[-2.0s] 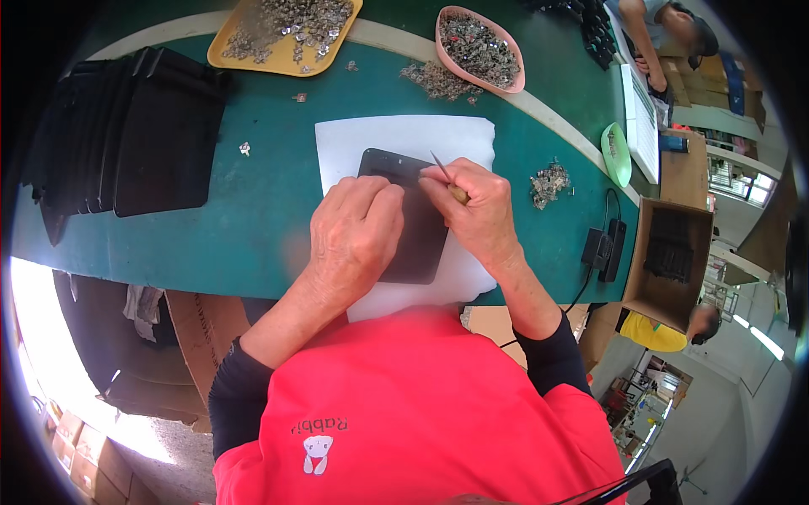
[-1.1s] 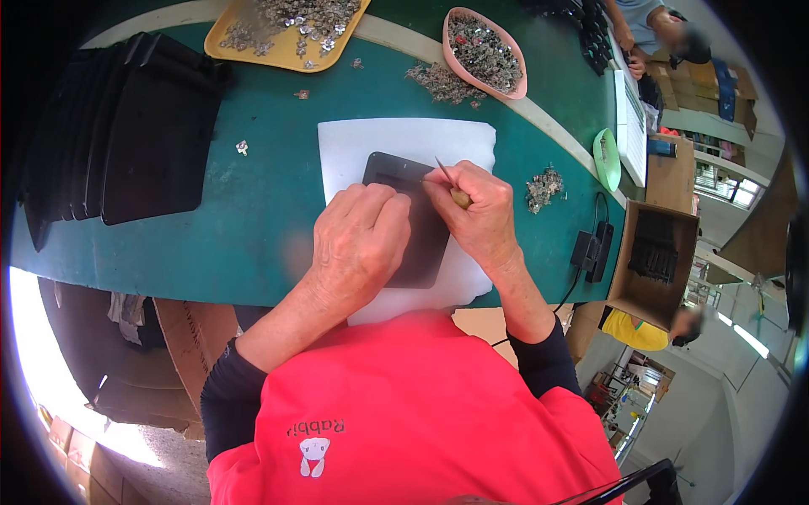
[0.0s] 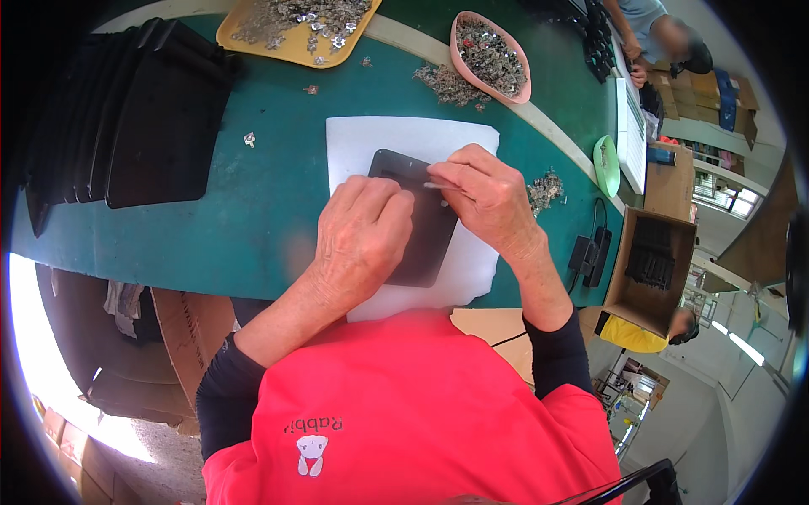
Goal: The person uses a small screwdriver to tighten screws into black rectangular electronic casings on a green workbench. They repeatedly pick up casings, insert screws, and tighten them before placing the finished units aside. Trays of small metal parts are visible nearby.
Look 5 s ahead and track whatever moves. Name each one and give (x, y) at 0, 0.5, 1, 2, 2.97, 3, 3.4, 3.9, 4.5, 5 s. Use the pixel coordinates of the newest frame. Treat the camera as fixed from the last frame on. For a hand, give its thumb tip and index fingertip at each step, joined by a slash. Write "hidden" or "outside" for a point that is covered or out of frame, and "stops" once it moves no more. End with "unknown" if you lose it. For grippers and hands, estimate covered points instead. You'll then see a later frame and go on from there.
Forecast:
black rectangular casing: (415, 220) (405, 222) (383, 206) (386, 207) (402, 213) (402, 213) (402, 213) (385, 206) (389, 208) (393, 209)
small wooden-handled screwdriver: (458, 189) (438, 198) (464, 194) (430, 160) (450, 144) (451, 144) (450, 149) (432, 164) (425, 162) (445, 185)
left hand: (391, 208)/(402, 198) (376, 166)/(378, 159) (399, 129)/(399, 128) (394, 130)/(389, 130) (406, 151)/(404, 138) (407, 153)/(404, 138) (396, 163)/(400, 148) (375, 151)/(373, 147) (369, 162)/(376, 146) (373, 180)/(387, 144)
right hand: (443, 180)/(442, 172) (446, 179)/(442, 172) (465, 178)/(461, 177) (439, 172)/(441, 163) (416, 153)/(415, 155) (416, 153)/(416, 155) (417, 167)/(408, 167) (420, 164)/(422, 156) (422, 169)/(423, 166) (456, 204)/(450, 178)

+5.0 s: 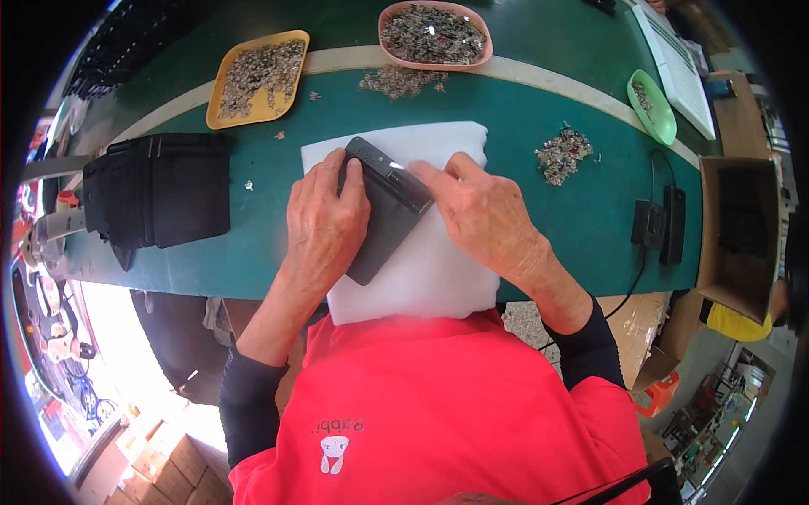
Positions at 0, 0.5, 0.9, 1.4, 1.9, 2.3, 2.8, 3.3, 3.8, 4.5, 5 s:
black rectangular casing: (379, 212) (392, 210) (396, 209) (398, 212) (388, 206) (387, 208) (388, 209) (386, 220) (382, 204) (355, 180) (351, 180)
small wooden-handled screwdriver: (420, 177) (427, 184) (427, 185) (423, 189) (426, 171) (393, 175) (390, 174) (405, 160) (422, 147) (475, 160) (434, 202)
left hand: (354, 191)/(351, 157) (371, 197)/(382, 165) (371, 204)/(391, 170) (375, 208)/(397, 178) (378, 190)/(352, 153) (375, 194)/(344, 150) (377, 193)/(348, 150) (375, 189)/(353, 152) (356, 150)/(344, 155) (391, 231)/(410, 214) (395, 211)/(392, 202)
right hand: (438, 193)/(424, 169) (454, 200)/(423, 170) (447, 205)/(423, 173) (439, 210)/(422, 174) (440, 187)/(427, 172) (410, 186)/(383, 156) (407, 192)/(381, 157) (396, 203)/(386, 189) (433, 161)/(424, 144) (471, 168)/(462, 172) (439, 205)/(440, 203)

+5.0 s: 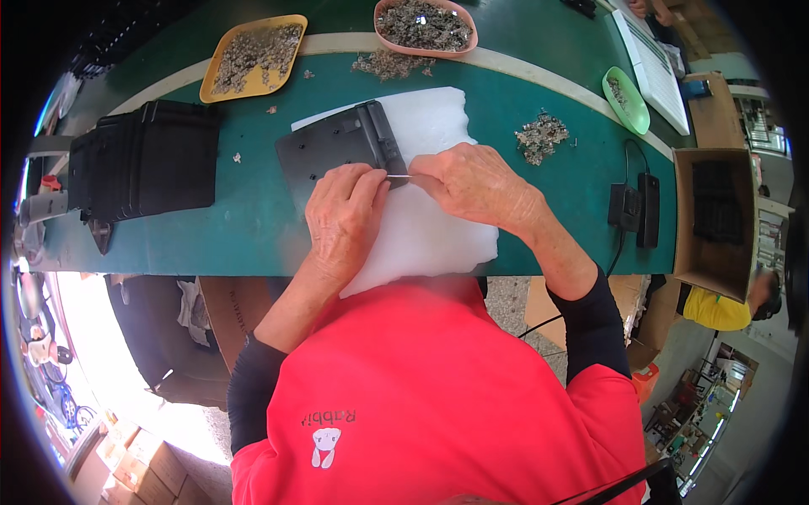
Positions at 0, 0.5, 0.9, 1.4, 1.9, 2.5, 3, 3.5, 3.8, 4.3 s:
small wooden-handled screwdriver: (418, 177) (417, 181) (413, 188) (414, 182) (451, 147) (423, 165) (406, 96) (373, 66) (374, 109) (392, 133)
left hand: (380, 185)/(379, 174) (380, 188)/(382, 182) (373, 194)/(381, 179) (376, 193)/(385, 176) (388, 182)/(375, 143) (394, 190)/(383, 148) (399, 188)/(386, 140) (401, 187)/(387, 142) (398, 185)/(388, 158) (397, 188)/(386, 166)
right hand: (424, 179)/(424, 179) (432, 185)/(417, 182) (431, 201)/(416, 179) (431, 195)/(414, 173) (435, 164)/(434, 157) (397, 161)/(398, 138) (386, 123)/(398, 117) (359, 91)/(380, 86) (367, 116)/(371, 100) (375, 122)/(369, 101)

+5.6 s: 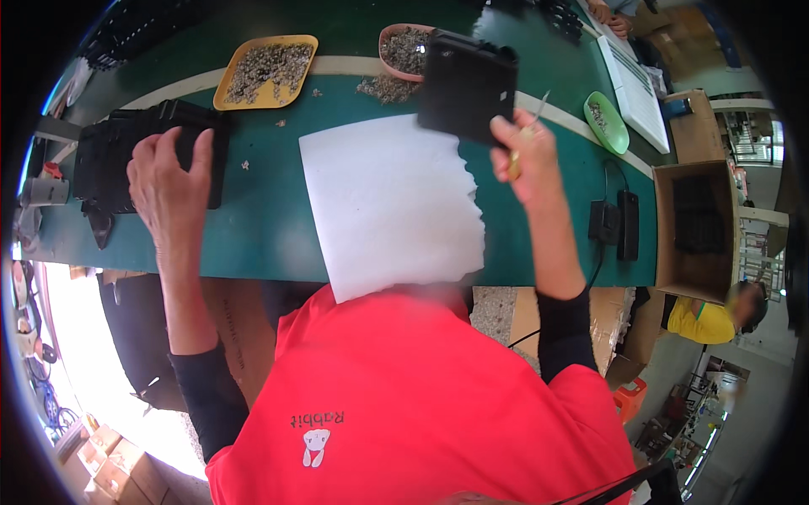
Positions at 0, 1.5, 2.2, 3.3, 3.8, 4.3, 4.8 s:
black rectangular casing: (466, 88) (515, 86) stops
black rectangular casing: (190, 151) (177, 150) (395, 186) (384, 201) stops
small wooden-handled screwdriver: (526, 136) (561, 140) (514, 165) (509, 171) (511, 151) (505, 159) (506, 158)
small metal clip: hidden hidden hidden (477, 159) (475, 148) (473, 145) (471, 132)
small metal clip: hidden hidden hidden (477, 165) (475, 158) (472, 151) (469, 141)
left hand: (202, 137)/(179, 129) (141, 145)/(129, 148) (427, 231)/(434, 214) (465, 165)/(468, 155) (462, 145)/(463, 142) (460, 149)/(461, 145) (460, 133)/(459, 132)
right hand: (492, 119)/(493, 114) (541, 139)/(543, 137) (508, 165)/(510, 161) (483, 167)/(484, 156) (483, 152)/(479, 146) (477, 150)/(478, 150) (481, 141)/(478, 148)

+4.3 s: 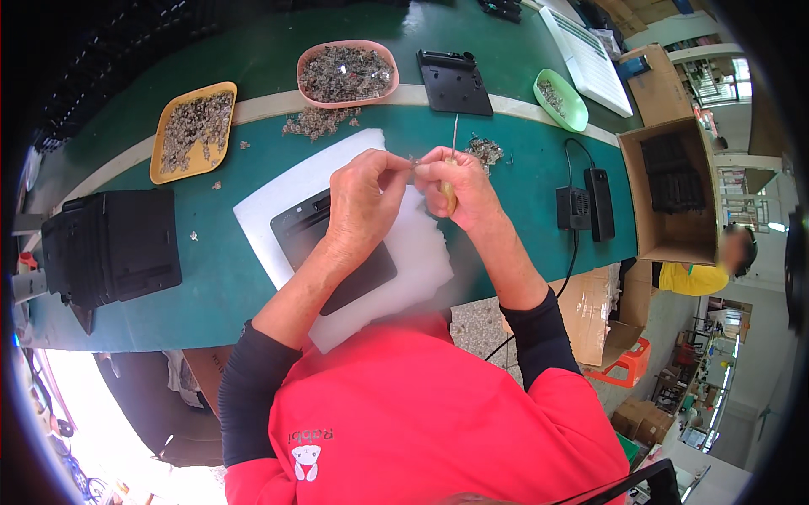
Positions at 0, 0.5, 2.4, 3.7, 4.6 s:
black rectangular casing: (329, 250) (329, 250) (334, 250) (344, 255) (346, 252)
small wooden-handled screwdriver: (451, 170) (453, 169) (397, 179) (376, 161) (362, 204)
small metal clip: (413, 164) (408, 151) (356, 152) stops
small metal clip: (415, 169) (409, 160) (372, 197) hidden hidden
left hand: (400, 170)/(401, 165) (397, 154)/(397, 152) (336, 203)/(331, 187) (342, 203)/(337, 190) (327, 213)/(328, 192)
right hand: (420, 167)/(422, 166) (422, 156)/(421, 164) (374, 193)/(384, 200) (360, 185)/(372, 183) (380, 225)/(362, 194)

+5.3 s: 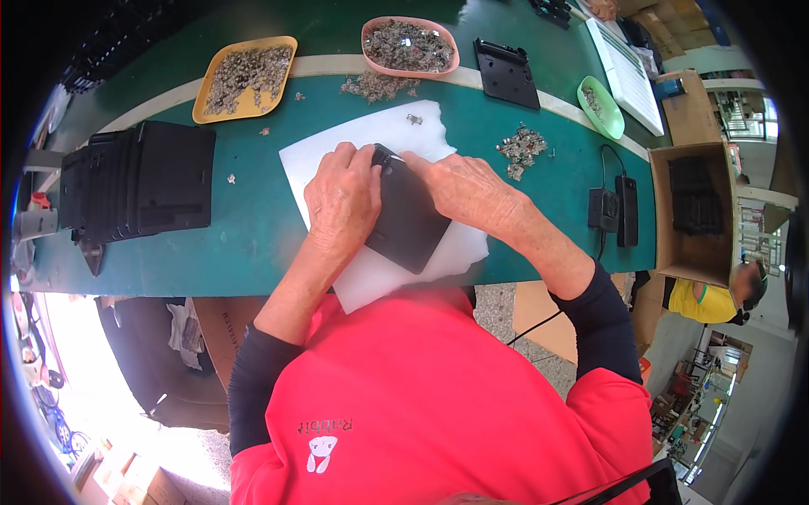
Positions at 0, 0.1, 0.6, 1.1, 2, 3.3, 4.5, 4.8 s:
black rectangular casing: (401, 212) (400, 213) (402, 207) (403, 211) (403, 211) (405, 209) (393, 214) (365, 207)
small wooden-handled screwdriver: (412, 165) (411, 167) (416, 158) (419, 162) (416, 165) (410, 164) (436, 130) (415, 106)
left hand: (375, 170)/(370, 150) (375, 171)/(370, 152) (373, 165)/(368, 148) (374, 169)/(369, 152) (382, 172)/(374, 150) (381, 171)/(373, 152) (377, 163)/(382, 156) (374, 152)/(377, 140)
right hand: (438, 184)/(416, 160) (434, 186)/(417, 166) (435, 170)/(425, 162) (436, 168)/(420, 157) (431, 183)/(429, 171) (432, 182)/(412, 155) (430, 143)/(429, 142) (391, 108)/(390, 106)

